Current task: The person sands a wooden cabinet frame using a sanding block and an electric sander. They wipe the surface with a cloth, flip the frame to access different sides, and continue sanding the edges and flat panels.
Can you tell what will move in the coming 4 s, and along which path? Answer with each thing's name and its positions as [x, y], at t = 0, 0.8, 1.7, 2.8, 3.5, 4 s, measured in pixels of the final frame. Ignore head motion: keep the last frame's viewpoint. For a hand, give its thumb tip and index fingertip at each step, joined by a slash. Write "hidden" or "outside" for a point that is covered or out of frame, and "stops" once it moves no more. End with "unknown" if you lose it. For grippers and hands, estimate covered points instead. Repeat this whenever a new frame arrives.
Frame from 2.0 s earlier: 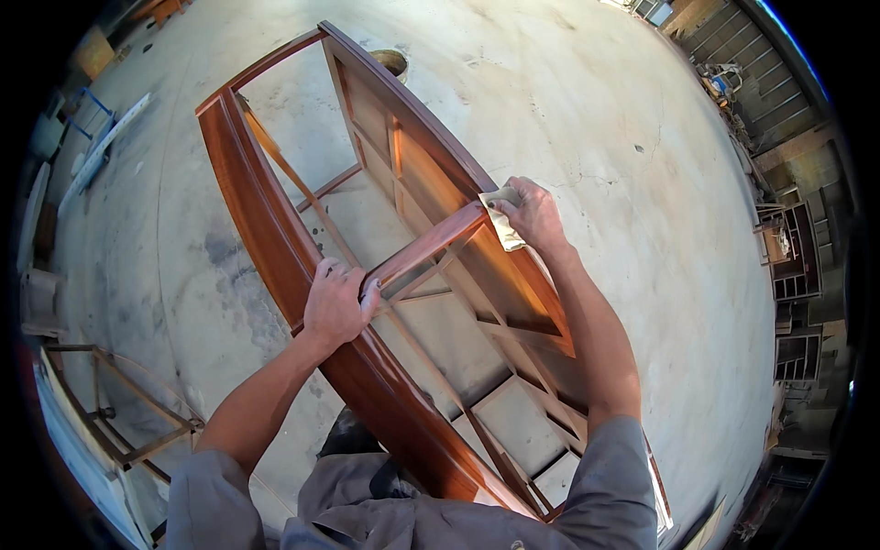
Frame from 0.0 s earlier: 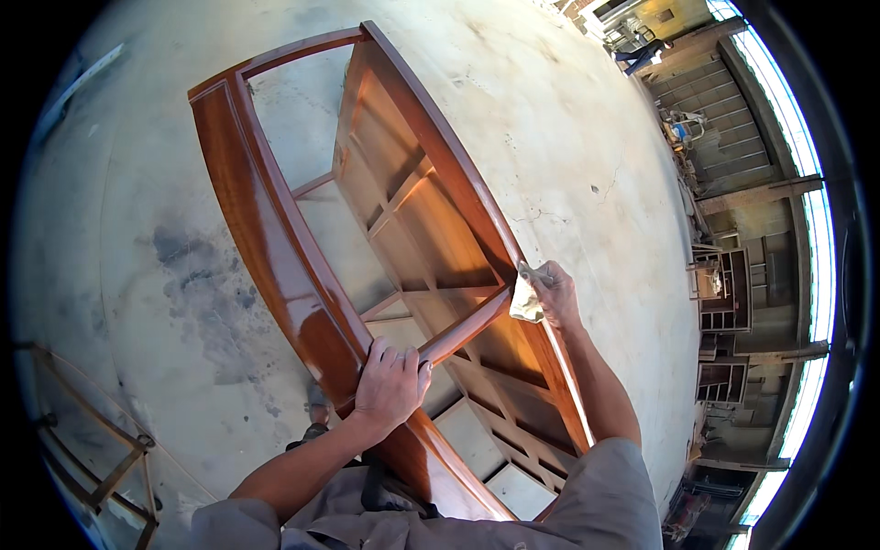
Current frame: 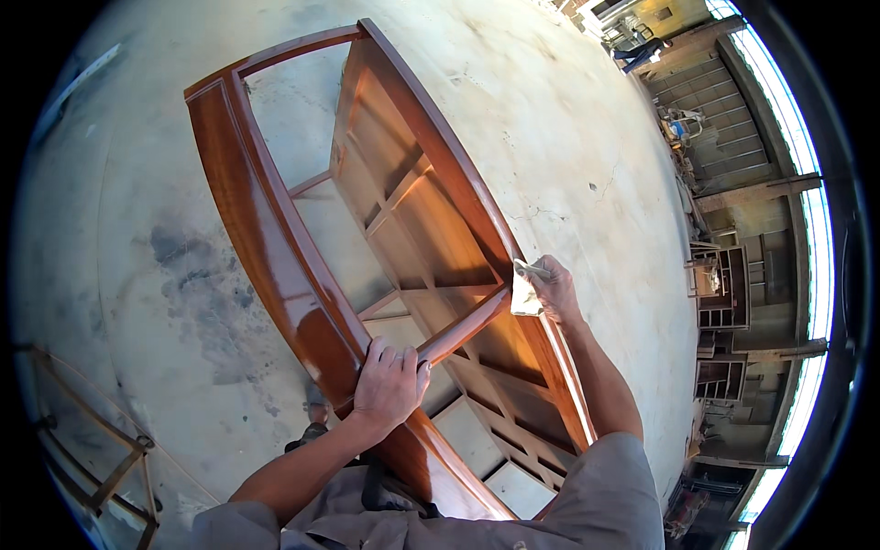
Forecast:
folded pale sandpaper: [525, 290] [530, 350] [465, 432] [497, 294] [496, 300] [412, 409]
left hand: [426, 372]/[412, 354] [426, 365]/[416, 347] [452, 421]/[451, 429] [352, 299]/[344, 300] stops
right hand: [523, 275]/[531, 279] [533, 336]/[538, 338] [457, 458]/[467, 407] [498, 325]/[506, 279] [493, 323]/[507, 286] [412, 424]/[421, 388]

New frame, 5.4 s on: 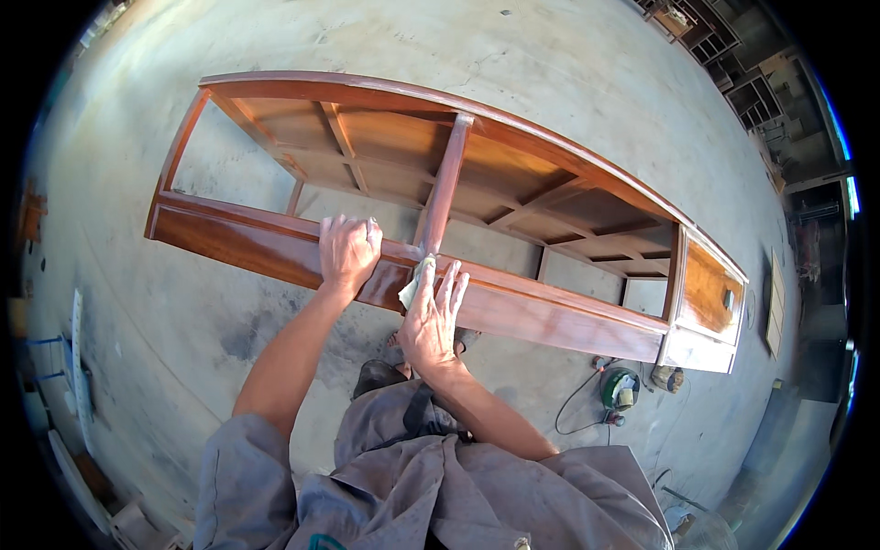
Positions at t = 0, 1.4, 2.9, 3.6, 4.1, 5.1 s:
folded pale sandpaper: [415, 285] [421, 276] [465, 295] [498, 303] [557, 318] [533, 318]
cigarette: [370, 230] [376, 229] [366, 227] [353, 226] [351, 229] [343, 229]
left hand: [374, 223]/[368, 232] [376, 226]/[372, 237] [371, 224]/[365, 237] [359, 221]/[353, 233] [355, 222]/[350, 233] [349, 222]/[344, 230]
right hand: [417, 307]/[433, 263] [445, 289]/[416, 270] [479, 321]/[454, 282] [516, 321]/[488, 293] [566, 337]/[547, 306] [548, 339]/[527, 309]

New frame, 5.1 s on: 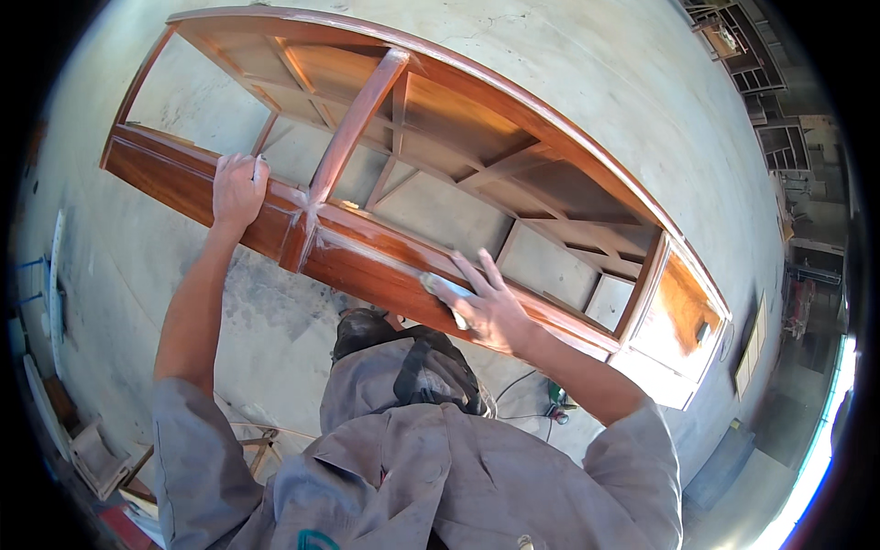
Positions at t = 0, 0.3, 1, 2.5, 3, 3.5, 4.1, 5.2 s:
folded pale sandpaper: [444, 296] [522, 329] [292, 275] [409, 389] [336, 309] [323, 288] [321, 289] [326, 266]
cigarette: [256, 169] [254, 172] [257, 171] [414, 354] [453, 476] hidden hidden [480, 386]
left hand: [261, 162]/[258, 169] [258, 162]/[256, 172] [262, 166]/[257, 170] [411, 377]/[421, 346] [336, 321]/[331, 278] [323, 282]/[317, 245] [315, 293]/[315, 254] [328, 266]/[323, 227]
right hand: [462, 323]/[433, 284] [531, 347]/[514, 314] [305, 306]/[284, 248] [426, 391]/[418, 406] [458, 469]/[444, 467] outside [428, 455]/[458, 412] [463, 410]/[490, 379]

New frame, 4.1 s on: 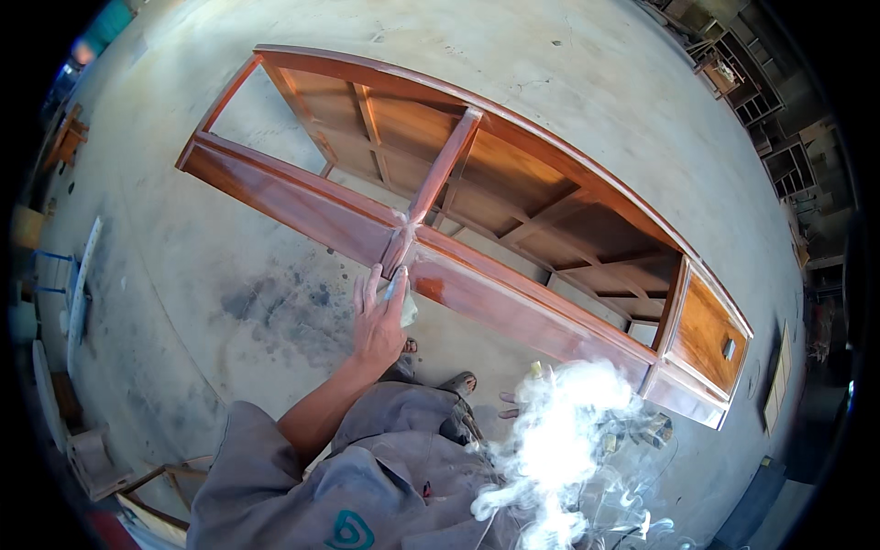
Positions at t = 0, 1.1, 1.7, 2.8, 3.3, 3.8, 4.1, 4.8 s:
folded pale sandpaper: [403, 302] [409, 283] [468, 299] [582, 344] [593, 351] [527, 321] [572, 339] [620, 370]
cigarette: hidden [541, 393] [658, 403] [690, 343] stops
left hand: [394, 309]/[403, 269] [408, 285]/[411, 247] [456, 293]/[497, 289] [569, 340]/[602, 347] [582, 345]/[612, 351] [511, 317]/[553, 320] [558, 336]/[591, 342] [611, 376]/[638, 367]
right hand: [515, 431]/[541, 389] [526, 417]/[549, 386] [630, 417]/[663, 397] [667, 352]/[692, 339] stops

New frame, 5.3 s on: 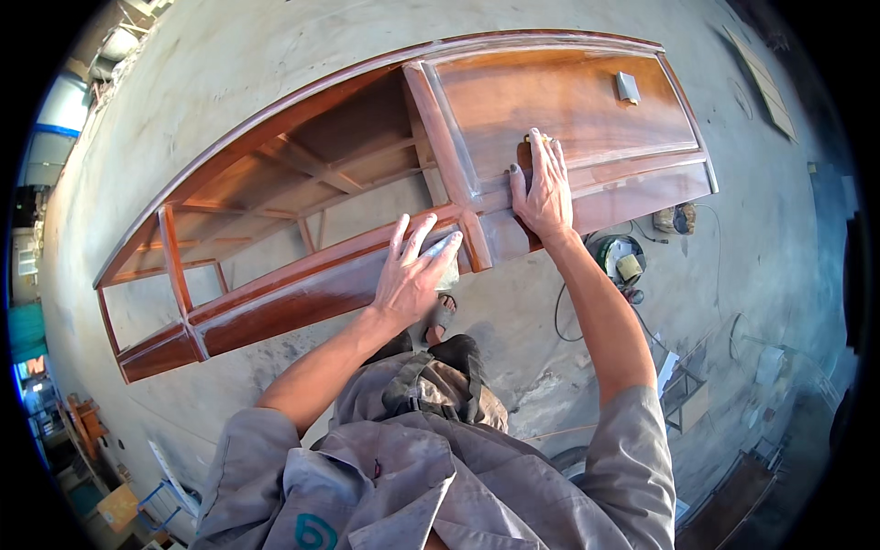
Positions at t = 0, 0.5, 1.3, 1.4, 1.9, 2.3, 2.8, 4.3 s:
folded pale sandpaper: [444, 264] [464, 319] [459, 255] [468, 309] [476, 219] [458, 242] [450, 256] [419, 222]
cigarette: [543, 139] [544, 138] [540, 134] [539, 138] [543, 137] [543, 138] [543, 137] [560, 147]
left hand: [439, 282]/[460, 243] [453, 327]/[475, 288] [450, 274]/[456, 226] [457, 318]/[472, 276] [470, 243]/[475, 203] [459, 249]/[470, 205] [439, 272]/[459, 223] [407, 232]/[445, 212]
right hand: [516, 171]/[535, 131] [519, 170]/[539, 132] [520, 167]/[536, 129] [519, 170]/[536, 131] [518, 173]/[540, 134] [518, 172]/[540, 134] [519, 170]/[540, 132] [528, 175]/[554, 142]

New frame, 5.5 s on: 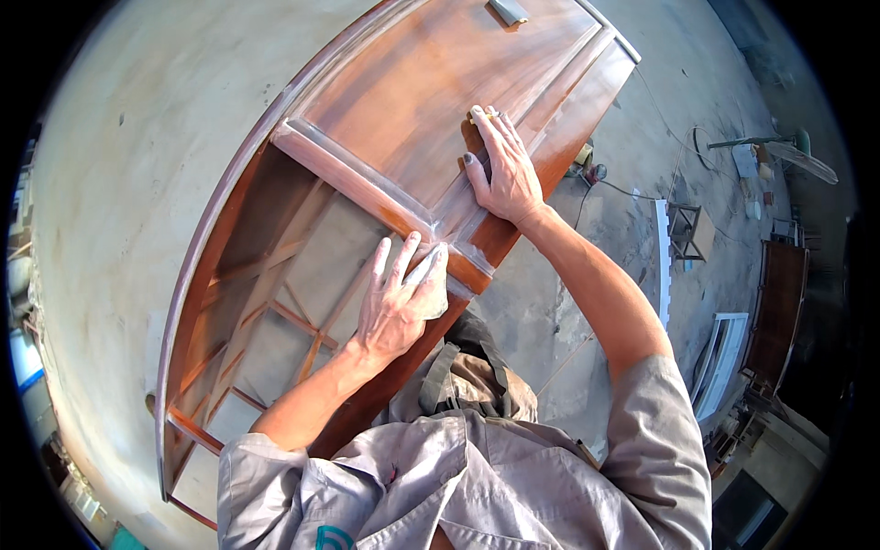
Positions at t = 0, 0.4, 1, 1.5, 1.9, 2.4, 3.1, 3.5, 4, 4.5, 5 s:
folded pale sandpaper: [433, 282] [447, 288] [452, 296] [388, 427] [303, 475] [301, 475] [294, 482] [288, 488] [301, 481] [333, 499] [316, 483]
cigarette: [487, 113] [488, 114] [481, 105] [381, 201] [306, 289] [262, 325] stops
left hand: [426, 292]/[444, 252] [441, 302]/[442, 257] [454, 304]/[438, 263] [398, 424]/[362, 420] [319, 472]/[290, 478] [313, 477]/[287, 476] [295, 484]/[277, 476] [292, 486]/[273, 483] [304, 480]/[281, 478] [342, 495]/[315, 494] [327, 483]/[298, 482]
right hand: [470, 158]/[480, 109] [472, 159]/[480, 111] [464, 146]/[470, 99] [472, 121]/[472, 83] [345, 304]/[302, 288] [288, 341]/[252, 324] stops

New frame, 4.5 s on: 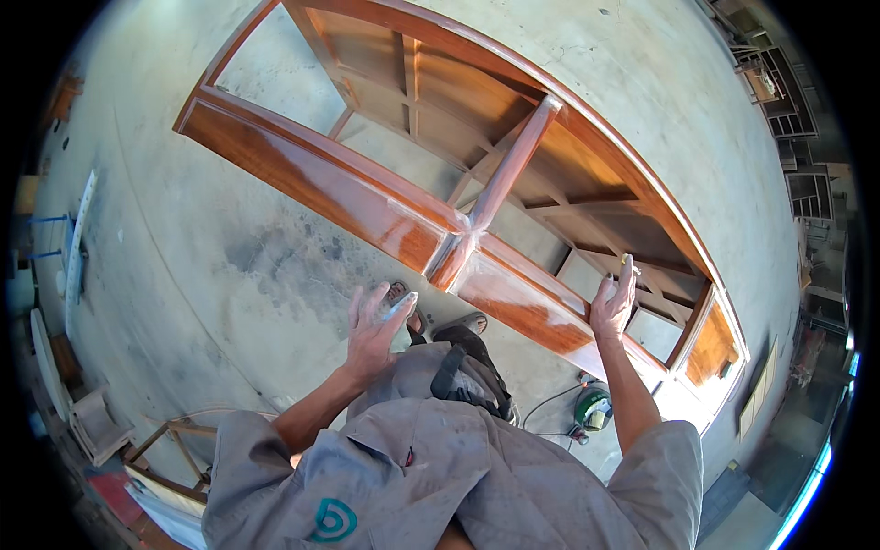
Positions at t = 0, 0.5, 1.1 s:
folded pale sandpaper: [400, 316] [431, 291] [345, 208]
left hand: [403, 326]/[414, 290] [423, 305]/[433, 265] [338, 209]/[362, 184]

